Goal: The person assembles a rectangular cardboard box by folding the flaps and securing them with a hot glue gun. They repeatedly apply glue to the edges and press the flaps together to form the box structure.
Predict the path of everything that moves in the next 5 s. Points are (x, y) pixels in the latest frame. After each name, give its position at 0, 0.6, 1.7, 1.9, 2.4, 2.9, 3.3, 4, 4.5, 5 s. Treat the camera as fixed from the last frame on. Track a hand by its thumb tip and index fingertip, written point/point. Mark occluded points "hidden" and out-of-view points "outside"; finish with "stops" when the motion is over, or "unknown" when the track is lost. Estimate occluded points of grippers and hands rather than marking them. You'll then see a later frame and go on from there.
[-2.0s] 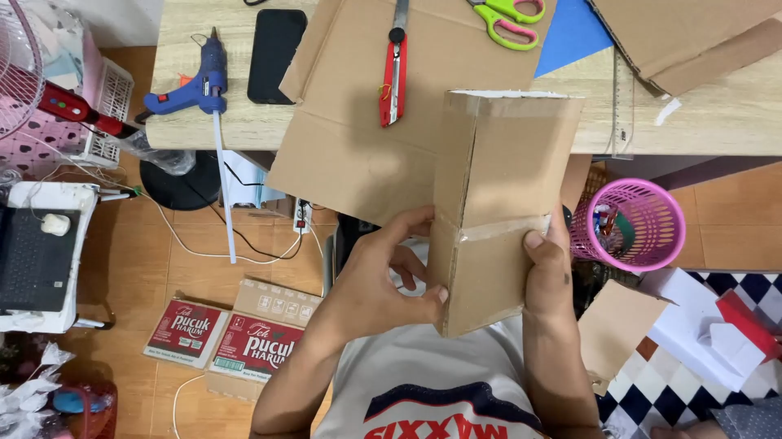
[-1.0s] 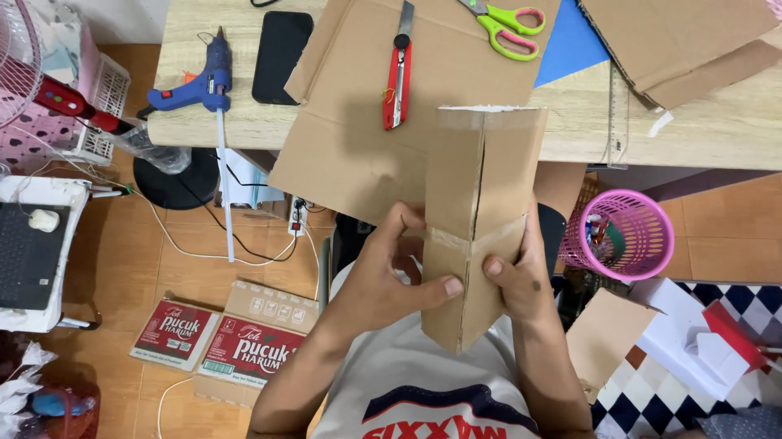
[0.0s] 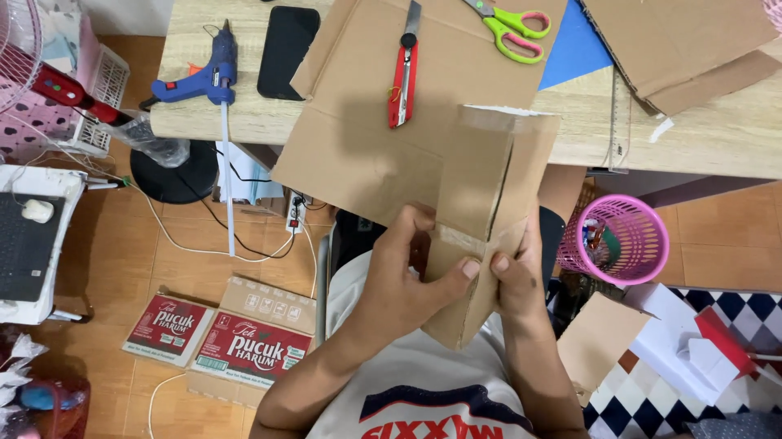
taped rectangular cardboard box: (489, 219) (518, 203) (529, 181) (533, 184) (535, 183) (534, 186) (514, 174) (512, 175) (510, 160) (530, 163)
left hand: (469, 260)/(441, 242) (478, 290)/(463, 203) (466, 263)/(456, 195) (465, 266)/(455, 195) (471, 288)/(464, 201) (469, 293)/(463, 201) (467, 299)/(451, 195) (471, 303)/(456, 195) (382, 262)/(385, 284) (440, 277)/(434, 282)
right hand: (488, 253)/(514, 168) (525, 234)/(545, 171) (491, 274)/(588, 176) (494, 272)/(589, 179) (500, 270)/(597, 177) (499, 270)/(594, 179) (489, 263)/(544, 193) (508, 268)/(549, 188) (533, 230)/(559, 162) (527, 239)/(573, 174)

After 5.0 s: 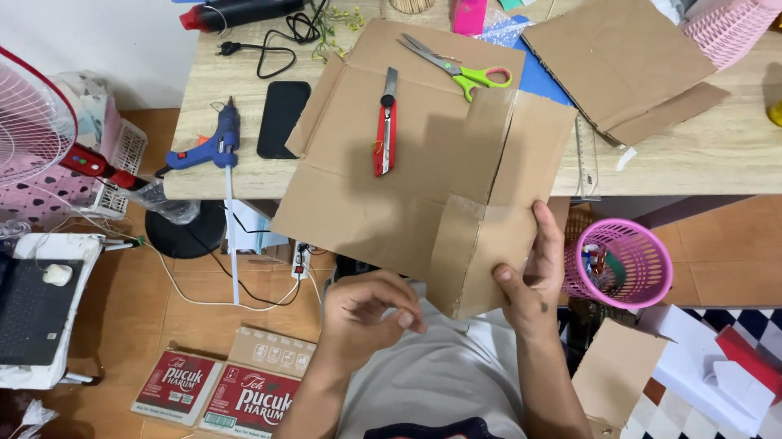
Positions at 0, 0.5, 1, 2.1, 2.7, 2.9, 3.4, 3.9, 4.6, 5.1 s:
taped rectangular cardboard box: (499, 201) (486, 211) (498, 214) (416, 231) (373, 243) (379, 245) (390, 251) (396, 234) (429, 233) (435, 244)
left hand: (420, 311)/(415, 317) (447, 263)/(454, 229) (459, 274)/(469, 262) (432, 280)/(392, 218) (408, 299)/(416, 296) (431, 297)/(447, 293) (449, 323)/(465, 284) (455, 291)/(436, 236) (457, 278)/(385, 209) (458, 288)/(392, 206)
right hand: (502, 270)/(539, 207) (499, 274)/(529, 226) (497, 272)/(491, 241) (483, 288)/(460, 264) (482, 302)/(481, 302) (463, 318)/(472, 277) (478, 308)/(479, 306) (457, 292)/(465, 282) (462, 280)/(464, 282) (480, 277)/(479, 286)

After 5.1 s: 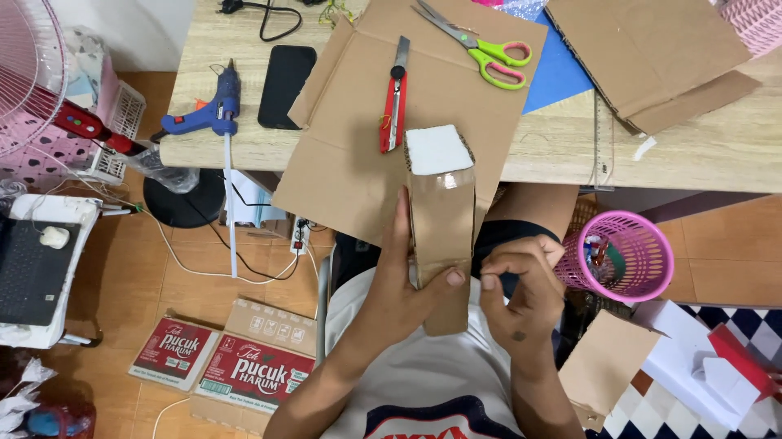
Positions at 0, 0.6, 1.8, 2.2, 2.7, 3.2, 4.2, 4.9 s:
taped rectangular cardboard box: (441, 229) (460, 302) (477, 227) (474, 228) (464, 229) (469, 227) (459, 235) (454, 248)
blue hot glue gun: (216, 111) (216, 111) (202, 105) (201, 108) (201, 106) (206, 103) (212, 103) (128, 257)
left hand: (462, 277)/(398, 187) (456, 326)/(480, 251) (183, 132)/(178, 100) (177, 135)/(175, 129) (234, 143)/(226, 159) (218, 134)/(219, 154) (205, 140)/(188, 84) (163, 267)/(185, 243)
right hand: (486, 267)/(484, 275) (501, 309)/(547, 223) (541, 259)/(578, 203) (534, 258)/(572, 203) (524, 260)/(561, 205) (529, 257)/(566, 202) (513, 270)/(555, 200) (502, 285)/(550, 218)

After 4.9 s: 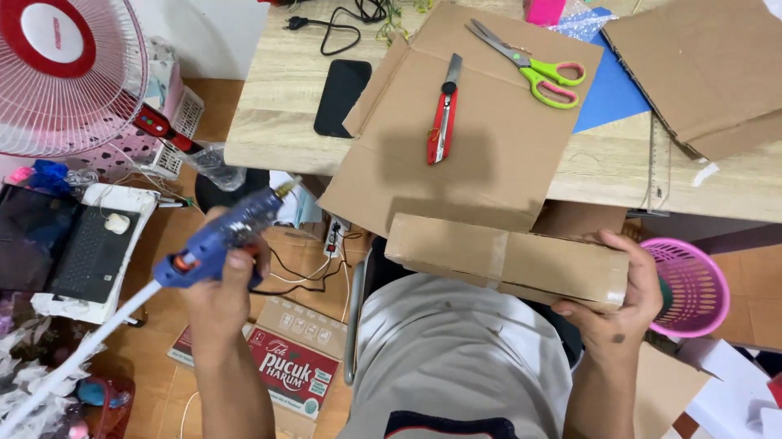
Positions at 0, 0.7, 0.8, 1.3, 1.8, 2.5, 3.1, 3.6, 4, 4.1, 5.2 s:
taped rectangular cardboard box: (503, 260) (498, 263) (498, 263) (499, 265) (488, 277) (483, 285) (484, 286) (486, 286) (493, 284) (495, 283) (505, 283)
blue hot glue gun: (220, 240) (475, 342) (479, 342) (480, 334) (483, 345) (502, 352) (500, 354) (495, 352) (480, 346) (476, 344) (438, 330)
left hand: (243, 252)/(257, 233) (492, 384)/(460, 328) (498, 384)/(465, 329) (499, 375)/(461, 327) (505, 375)/(456, 335) (514, 372)/(473, 338) (492, 348)/(468, 340) (504, 370)/(462, 338) (490, 363)/(442, 333) (488, 365)/(440, 331) (462, 348)/(396, 323)
right hand: (552, 301)/(608, 236) (521, 322)/(600, 269) (522, 320)/(597, 272) (525, 325)/(595, 275) (529, 333)/(577, 275) (530, 336)/(576, 278) (528, 342)/(578, 279) (550, 345)/(581, 283) (542, 340)/(592, 281) (539, 341)/(594, 281) (535, 342)/(610, 282)

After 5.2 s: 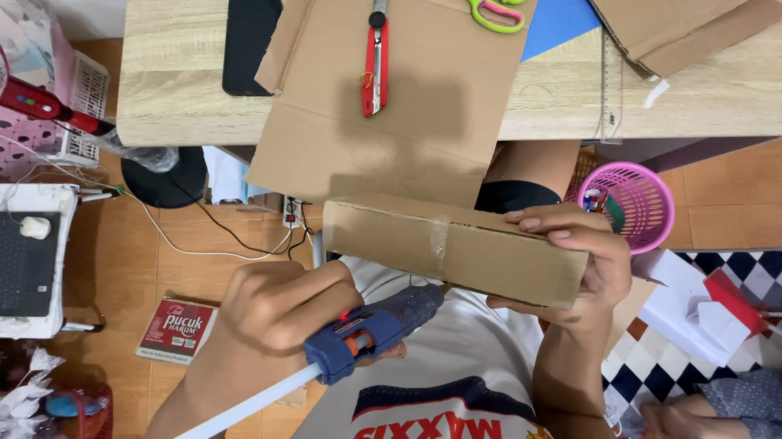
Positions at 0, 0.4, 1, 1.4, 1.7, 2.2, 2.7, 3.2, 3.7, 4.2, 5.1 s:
taped rectangular cardboard box: (452, 250) (450, 244) (564, 208) (636, 128) (538, 183) (466, 254) (463, 274) (472, 267) (473, 265) (470, 254) (458, 254)
blue hot glue gun: (370, 329) (366, 331) (161, 216) (164, 92) (167, 63) stops
left hand: (406, 336)/(330, 321) (400, 346)/(322, 322) (198, 227)/(175, 228) (167, 129)/(158, 99) (159, 91)/(153, 57) (470, 346)/(458, 263) (492, 318)/(470, 242) (494, 296)/(515, 258) (490, 293)/(539, 271) (488, 279)/(532, 260) (454, 279)/(510, 262)
right hand: (489, 308)/(560, 237) (480, 302)/(546, 245) (633, 286)/(699, 199) (719, 235)/(741, 166) (588, 251)/(668, 186) (514, 305)/(591, 234) (504, 325)/(577, 248) (512, 305)/(596, 248) (510, 296)/(577, 243) (506, 281)/(566, 225) (537, 284)/(559, 208)

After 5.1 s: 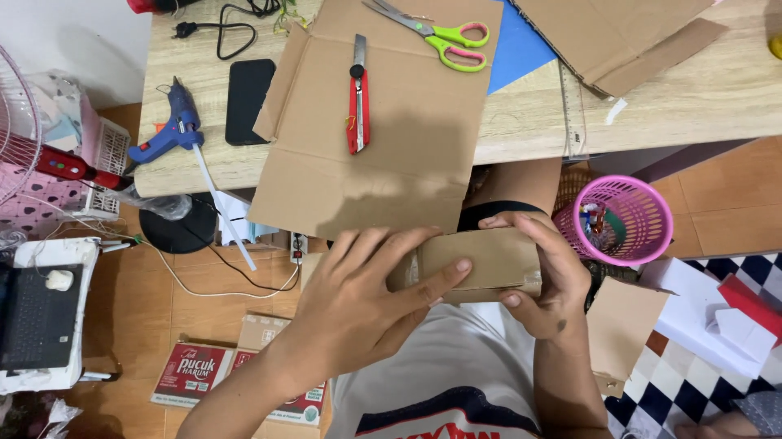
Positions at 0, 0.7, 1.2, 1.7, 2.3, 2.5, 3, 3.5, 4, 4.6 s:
taped rectangular cardboard box: (430, 267) (433, 265) (437, 260) (441, 264) (431, 257) (465, 268) (467, 282) (461, 294) (461, 299) (451, 306)
left hand: (430, 291)/(471, 269) (432, 277)/(460, 249) (467, 267)/(456, 256) (456, 285)/(482, 244) (407, 249)/(389, 196) (461, 285)/(455, 232) (485, 305)/(469, 244) (468, 299)/(457, 240) (424, 275)/(436, 231) (451, 295)/(438, 233)
right hand: (507, 290)/(518, 219) (495, 253)/(489, 195) (488, 264)/(494, 194) (475, 258)/(482, 196) (528, 235)/(512, 214) (483, 236)/(494, 183) (495, 240)/(507, 193) (477, 246)/(504, 176) (480, 269)/(482, 226) (453, 262)/(455, 222)

